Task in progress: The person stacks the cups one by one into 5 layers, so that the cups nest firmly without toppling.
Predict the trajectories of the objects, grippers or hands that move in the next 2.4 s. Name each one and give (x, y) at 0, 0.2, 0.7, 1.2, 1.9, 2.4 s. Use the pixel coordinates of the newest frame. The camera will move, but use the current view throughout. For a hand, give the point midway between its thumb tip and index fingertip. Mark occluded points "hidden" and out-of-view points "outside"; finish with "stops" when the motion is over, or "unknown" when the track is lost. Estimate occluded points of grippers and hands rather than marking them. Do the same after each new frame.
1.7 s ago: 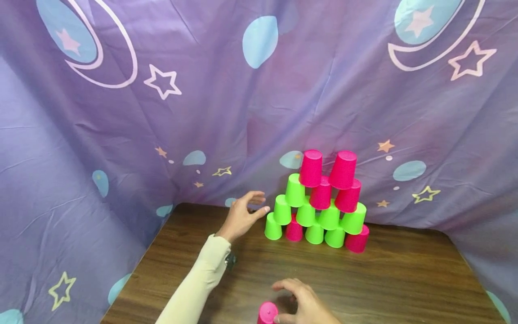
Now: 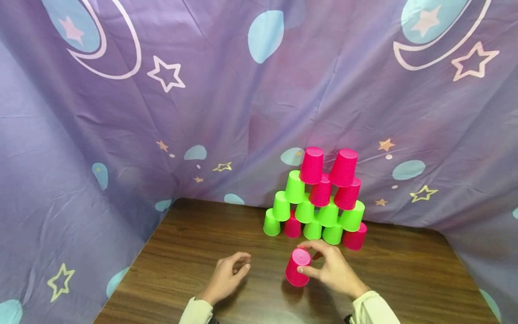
pink plastic cup: (298, 268) (304, 256) (310, 225) (319, 190) (335, 144) (336, 138)
left hand: (258, 257) (258, 258) (259, 260) (261, 264) stops
right hand: (303, 256) (307, 244) (315, 213) (324, 179) (341, 133) (340, 125)

